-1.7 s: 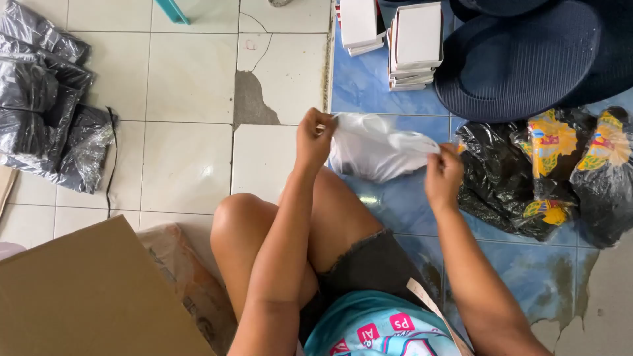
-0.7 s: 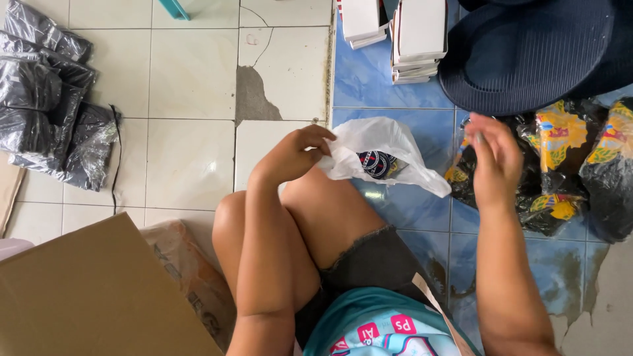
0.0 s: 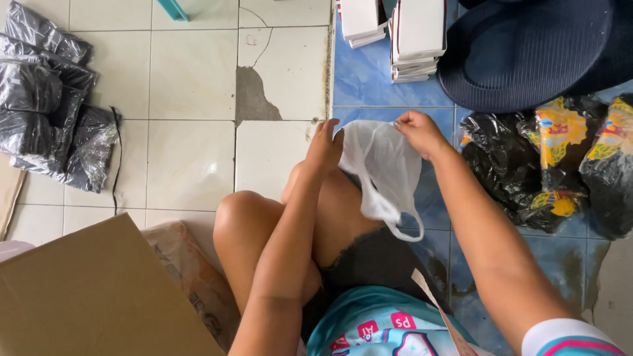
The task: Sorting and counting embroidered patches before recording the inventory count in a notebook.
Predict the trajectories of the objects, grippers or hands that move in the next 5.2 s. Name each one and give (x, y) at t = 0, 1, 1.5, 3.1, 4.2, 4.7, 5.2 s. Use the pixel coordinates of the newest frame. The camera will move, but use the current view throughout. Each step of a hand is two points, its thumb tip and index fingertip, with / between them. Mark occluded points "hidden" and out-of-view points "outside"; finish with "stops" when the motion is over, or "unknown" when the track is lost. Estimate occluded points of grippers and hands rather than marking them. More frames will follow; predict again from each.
white plastic bag: (381, 168) (408, 156) (414, 136) (401, 192) stops
left hand: (343, 131)/(337, 120) (384, 134)/(387, 130) (367, 153)/(383, 144) unknown
right hand: (395, 124)/(394, 123) (425, 134)/(423, 126) (425, 142)/(421, 147) unknown

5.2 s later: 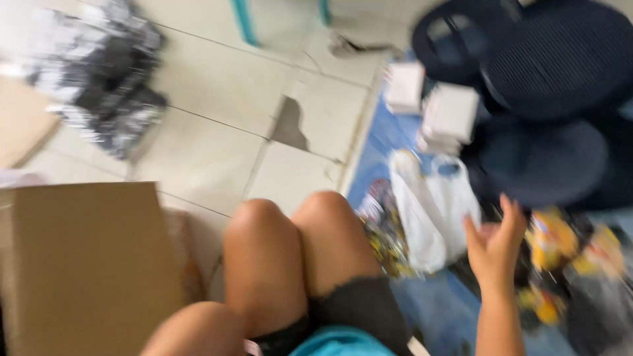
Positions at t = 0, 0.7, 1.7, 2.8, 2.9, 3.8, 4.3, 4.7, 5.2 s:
white plastic bag: (433, 213) (372, 182) (339, 136) stops
stack of round embroidered patches: hidden hidden (419, 210) (417, 199) (425, 199) (371, 195) (355, 173) (366, 180) (389, 209)
single white round patch: hidden hidden hidden hidden hidden (420, 195) (428, 197) (392, 196) hidden
left hand: outside (377, 235)/(429, 214) (318, 165)/(306, 143) (331, 164)/(322, 135) (333, 164)/(327, 133) (381, 182)/(377, 169) (357, 167)/(339, 152) (359, 171)/(356, 151) (395, 207)/(392, 183)
right hand: (466, 221)/(502, 198) (412, 236)/(418, 222) (428, 214)/(434, 207) (422, 209)/(419, 189) (434, 210)/(436, 187) (433, 194)/(437, 189) (432, 199)/(440, 199) (412, 194)/(419, 197) (429, 194)/(388, 183)

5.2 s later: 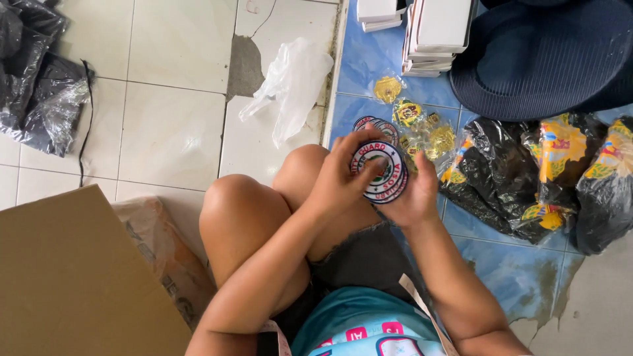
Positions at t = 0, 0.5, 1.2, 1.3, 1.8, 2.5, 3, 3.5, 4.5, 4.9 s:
stack of round embroidered patches: (379, 170) (398, 176) (399, 169) (398, 166) (377, 155) (362, 152) (365, 155) stops
left hand: (386, 168)/(379, 137) (320, 119)/(315, 118) (343, 136)/(325, 118) (345, 137)/(328, 110) (365, 151)/(346, 128) (336, 131)/(322, 119) (359, 140)/(344, 131) (356, 131)/(347, 132) (362, 147)/(346, 126) (372, 149)/(359, 138)
right hand: (429, 144)/(374, 135) (396, 173)/(397, 150) (397, 165)/(402, 141) (397, 163)/(403, 142) (395, 154)/(403, 124) (395, 164)/(394, 130) (389, 162)/(391, 140) (390, 158)/(396, 136) (380, 160)/(389, 136) (382, 154)/(394, 135)

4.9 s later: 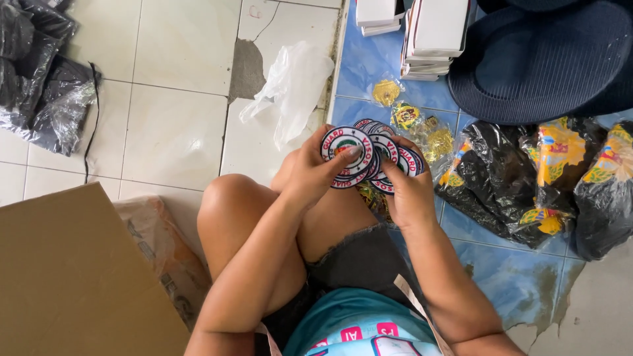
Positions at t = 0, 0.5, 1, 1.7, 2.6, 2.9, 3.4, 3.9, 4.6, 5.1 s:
stack of round embroidered patches: (366, 158) (361, 162) (361, 164) (343, 142) (322, 137) (359, 157) (334, 178) (345, 175) (363, 84) (355, 61)
left hand: (370, 152)/(358, 140) (358, 168)/(347, 147) (361, 169)/(349, 146) (352, 136)/(341, 126) (329, 128)/(321, 122) (371, 150)/(355, 133) (321, 191)/(322, 168) (332, 198)/(336, 157) (296, 147)/(275, 118) (304, 141)/(286, 107)
right hand: (380, 156)/(393, 138) (385, 155)/(388, 138) (387, 156)/(393, 141) (396, 148)/(397, 136) (425, 168)/(429, 156) (395, 144)/(392, 132) (327, 184)/(333, 162) (342, 193)/(352, 160) (369, 90)/(379, 75) (370, 73)/(373, 49)

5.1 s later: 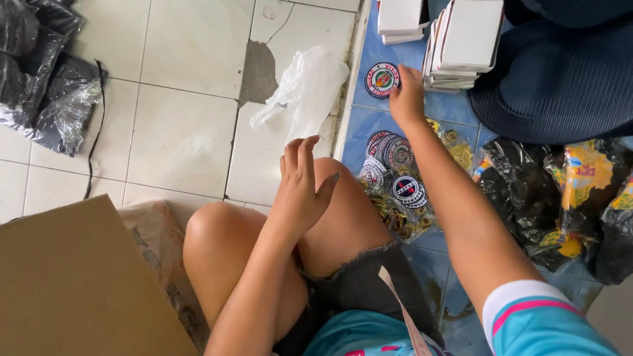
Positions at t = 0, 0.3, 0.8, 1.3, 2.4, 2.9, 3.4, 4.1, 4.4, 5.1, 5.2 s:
stack of round embroidered patches: (397, 152) (397, 152) (399, 154) (397, 195) (403, 178) (406, 184) (400, 169) (398, 159) (416, 171) (397, 153) (404, 157)
left hand: (334, 176)/(316, 137) (335, 177)/(323, 136) (337, 181)/(324, 138) (393, 176)/(398, 167) (373, 170)/(367, 147) (354, 154)/(336, 119) (390, 167)/(373, 127) (406, 181)/(382, 137) (340, 142)/(334, 117) (359, 154)/(348, 122) (389, 169)/(381, 131)
right hand: (394, 90)/(399, 65) (401, 154)/(387, 122) (395, 165)/(404, 141) (391, 214)/(399, 202) (411, 192)/(413, 173) (420, 192)/(422, 161) (413, 178)/(419, 158) (411, 164)/(412, 157) (416, 174)/(420, 146) (418, 171)/(426, 156) (415, 168)/(423, 152)

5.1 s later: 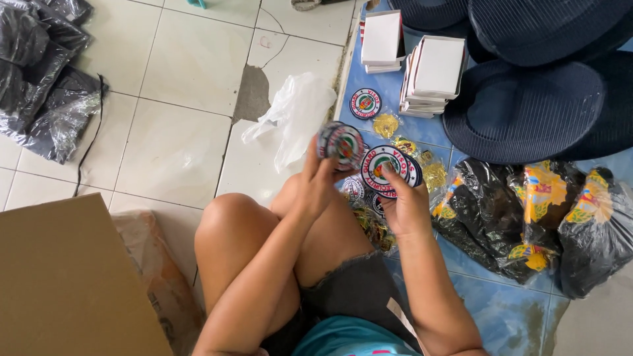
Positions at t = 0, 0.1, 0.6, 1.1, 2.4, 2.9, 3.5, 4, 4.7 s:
stack of round embroidered patches: (370, 161) (376, 164) (366, 155) (372, 166) (366, 177) (354, 169) (346, 142) (355, 92) (353, 96)
left hand: (335, 156)/(326, 129) (360, 168)/(353, 136) (335, 151)/(324, 127) (365, 170)/(352, 142) (362, 183)/(364, 155) (333, 157)/(340, 145) (282, 172)/(278, 148) (282, 167)/(288, 134) (283, 162)/(292, 130)
right hand: (385, 172)/(392, 161) (383, 170)/(390, 158) (390, 170)/(396, 158) (404, 163)/(393, 158) (382, 154)/(398, 147) (358, 181)/(382, 145) (359, 154)/(368, 128) (369, 96)/(375, 82) (355, 168)/(358, 144)

